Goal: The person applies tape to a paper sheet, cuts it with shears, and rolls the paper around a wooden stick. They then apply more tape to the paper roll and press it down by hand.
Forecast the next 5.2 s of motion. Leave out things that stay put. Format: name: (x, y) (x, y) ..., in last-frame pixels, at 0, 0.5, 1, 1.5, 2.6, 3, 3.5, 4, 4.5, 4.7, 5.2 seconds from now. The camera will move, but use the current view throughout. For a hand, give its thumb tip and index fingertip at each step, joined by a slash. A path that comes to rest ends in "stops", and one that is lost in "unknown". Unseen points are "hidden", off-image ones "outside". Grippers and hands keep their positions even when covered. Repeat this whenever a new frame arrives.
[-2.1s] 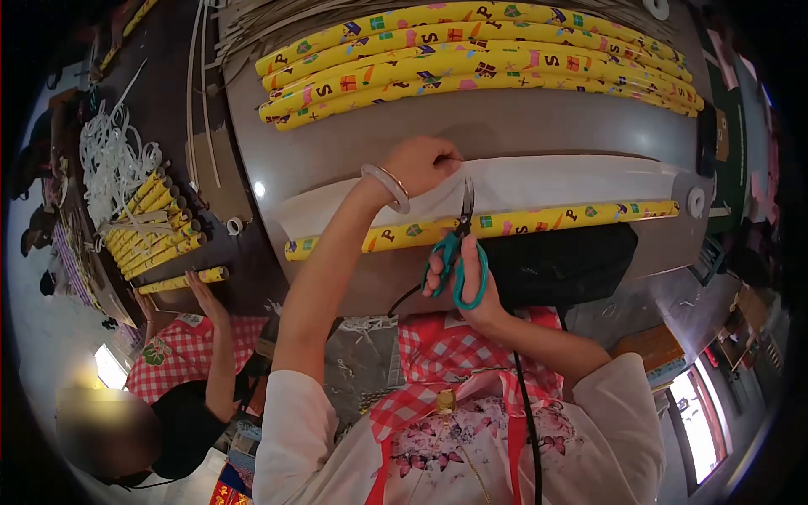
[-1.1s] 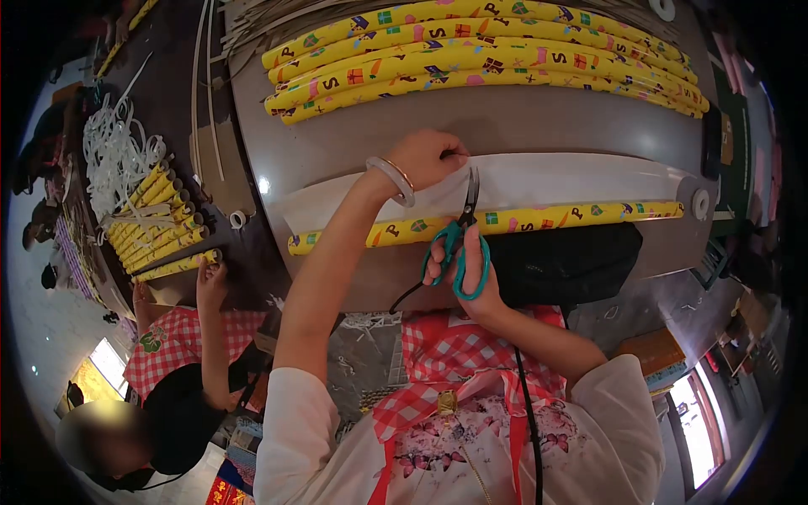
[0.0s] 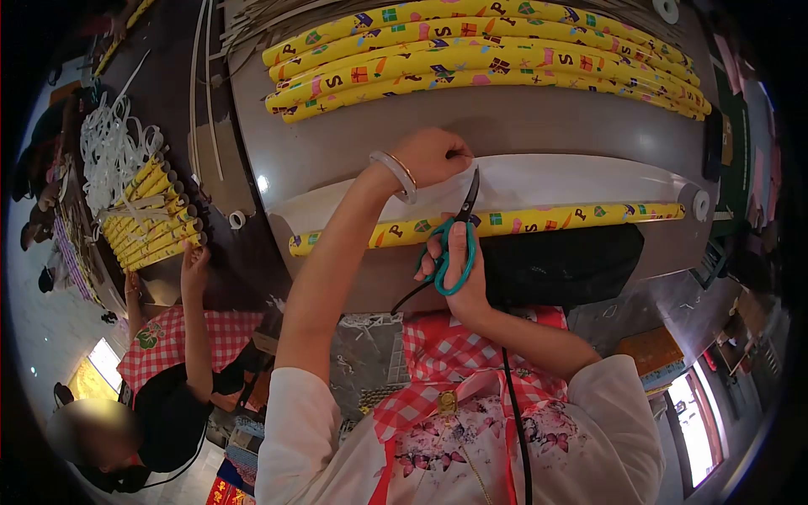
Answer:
teal-handled shears: (458, 230) (460, 228) (457, 226) (459, 225) (510, 253) (588, 227) (595, 186) (250, 112) (213, 107) (219, 103) (219, 103)
partly rolled yellow paper sheet with white backing: (491, 215) (493, 213) (490, 213) (494, 212) (503, 212) (513, 210) (462, 211) (401, 219) (396, 225) (403, 220) (430, 217)
left hand: (467, 163)/(464, 162) (467, 164)/(463, 165) (463, 162)/(461, 163) (464, 162)/(460, 162) (467, 164)/(464, 156) (463, 157)/(461, 146) (401, 203)/(395, 176) (401, 205)/(384, 175) (399, 205)/(381, 174) (396, 204)/(379, 173) (383, 190)/(363, 167)
right hand: (457, 223)/(438, 219) (462, 221)/(438, 214) (458, 216)/(434, 212) (462, 216)/(439, 211) (520, 254)/(498, 233) (574, 238)/(595, 205) (569, 200)/(585, 157) (214, 141)/(225, 123) (181, 90)/(187, 86) (307, 119)/(293, 115) (446, 184)/(438, 172)

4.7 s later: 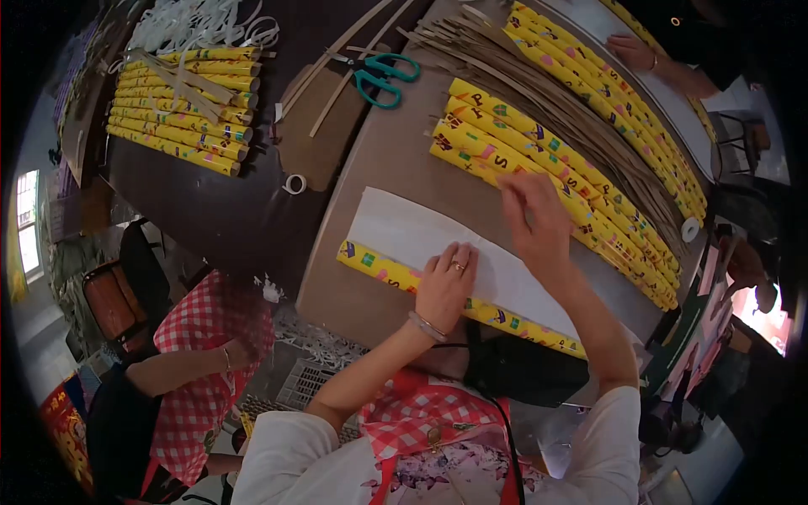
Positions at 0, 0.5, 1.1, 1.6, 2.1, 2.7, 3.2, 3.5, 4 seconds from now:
partly rolled yellow paper sheet with white backing: (468, 293) (487, 301) (474, 299) (468, 292) (474, 297) stops
left hand: (467, 277)/(474, 249) (469, 263)/(470, 237) (429, 253)/(429, 243) (360, 209)/(354, 198) (363, 209)/(364, 198) (365, 211)/(365, 201) (365, 209)/(362, 200) (368, 205)/(366, 202) (368, 202)/(363, 199)
right hand: (504, 193)/(501, 181) (505, 282)/(507, 272) (486, 267)/(487, 260) (477, 241)/(482, 236) (373, 209)/(376, 200) (374, 199)/(378, 194) stops

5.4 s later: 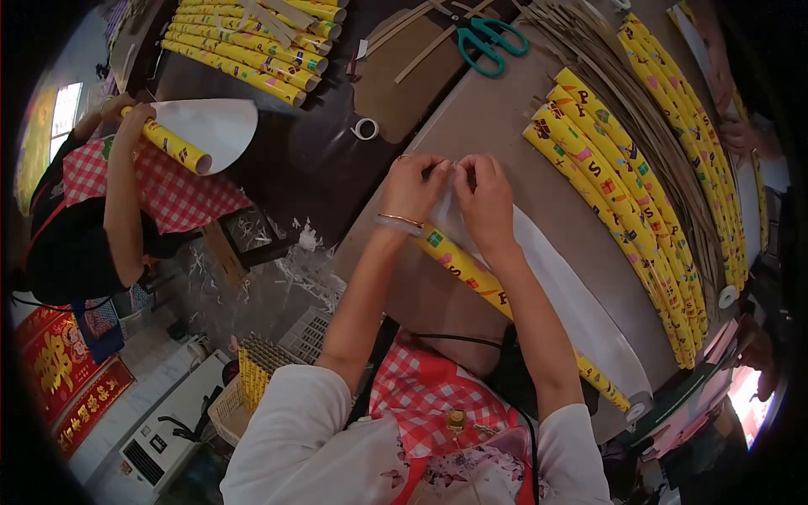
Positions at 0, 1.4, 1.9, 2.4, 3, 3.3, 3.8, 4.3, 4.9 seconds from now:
partly rolled yellow paper sheet with white backing: (529, 303) (527, 304) (524, 304) (519, 300) (528, 304) (535, 310) (532, 307) (544, 317) (531, 304)
white tape backing strip: hidden hidden hidden (486, 192) (568, 289) (593, 332) (562, 479) hidden hidden
left hand: (445, 164)/(440, 162) (445, 166)/(439, 160) (444, 166)/(438, 161) (446, 167)/(441, 164) (442, 166)/(437, 161) (446, 167)/(441, 154) (426, 160)/(424, 141) (513, 268)/(531, 251) (509, 268)/(529, 244)
right hand: (458, 170)/(465, 169) (459, 169)/(466, 168) (458, 171)/(466, 170) (511, 222)/(515, 223) (586, 338)/(591, 338) (608, 376)/(609, 376) (582, 483)/(579, 484) (616, 417)/(624, 415) (622, 395)/(628, 390)

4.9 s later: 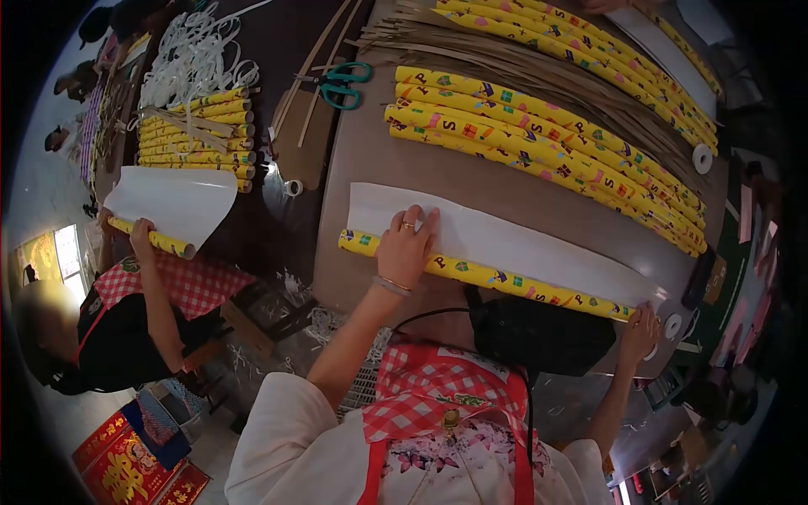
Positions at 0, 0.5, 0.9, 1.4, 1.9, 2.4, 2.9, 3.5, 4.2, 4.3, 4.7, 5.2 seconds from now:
partly rolled yellow paper sheet with white backing: (497, 266) (490, 267) (483, 264) (480, 260) (479, 259) (478, 268) (478, 268) (478, 268) (478, 268) (478, 268) (478, 268) (468, 266)
thin flat brown stick: hidden hidden hidden (550, 71) (549, 54) (516, 291) (513, 297) (466, 274) (483, 296) (484, 294) (477, 296) (457, 257)
left hand: (431, 239)/(435, 212) (430, 234)/(433, 212) (431, 241)/(429, 221) (453, 259)/(451, 242) (464, 252)/(463, 233) (411, 226)/(429, 214) (417, 256)/(428, 243) (397, 236)/(410, 237) (424, 236)/(429, 247) (427, 237)/(431, 247) (412, 250)/(415, 243) (357, 220)/(350, 210)
right hand: (640, 313)/(646, 305) (645, 285)/(650, 282) (532, 94)/(536, 86) (491, 48)/(496, 47) (508, 31)/(503, 19) (460, 250)/(442, 232) (475, 267)/(476, 262) (419, 259)/(418, 238) (449, 244)/(444, 255) (449, 243)/(442, 256) (437, 254)/(439, 259) (377, 211)/(382, 207)

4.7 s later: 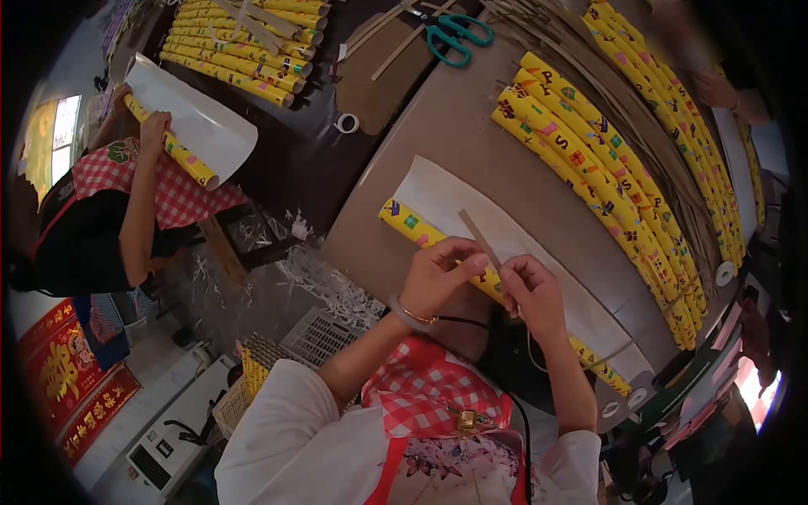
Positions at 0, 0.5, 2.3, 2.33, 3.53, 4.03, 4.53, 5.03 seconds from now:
partly rolled yellow paper sheet with white backing: (513, 289) (512, 287) (499, 304) stops
thin flat brown stick: (528, 331) (520, 282) (485, 223) (485, 227) (511, 287) (496, 253) (492, 249) (511, 273)
left hand: (481, 258)/(482, 250) (422, 195)/(416, 180) unknown
right hand: (502, 271)/(499, 275) (450, 195)/(454, 191) (446, 196)/(450, 195) (445, 196)/(449, 195) (444, 199)/(449, 197) stops

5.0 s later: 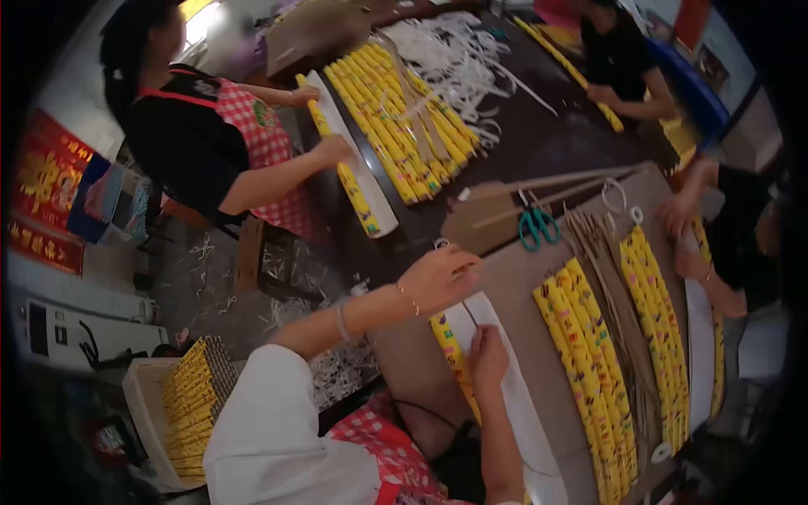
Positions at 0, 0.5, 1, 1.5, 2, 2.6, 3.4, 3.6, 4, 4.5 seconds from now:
thin flat brown stick: (500, 394) (508, 404) (515, 384) stops
left hand: (471, 271)/(473, 256) (475, 337)/(482, 321) (473, 323)/(474, 309) (474, 324)/(479, 299) (472, 320)/(475, 295) stops
right hand: (479, 331)/(482, 329) (490, 324)/(491, 326) (487, 316)/(489, 319) stops

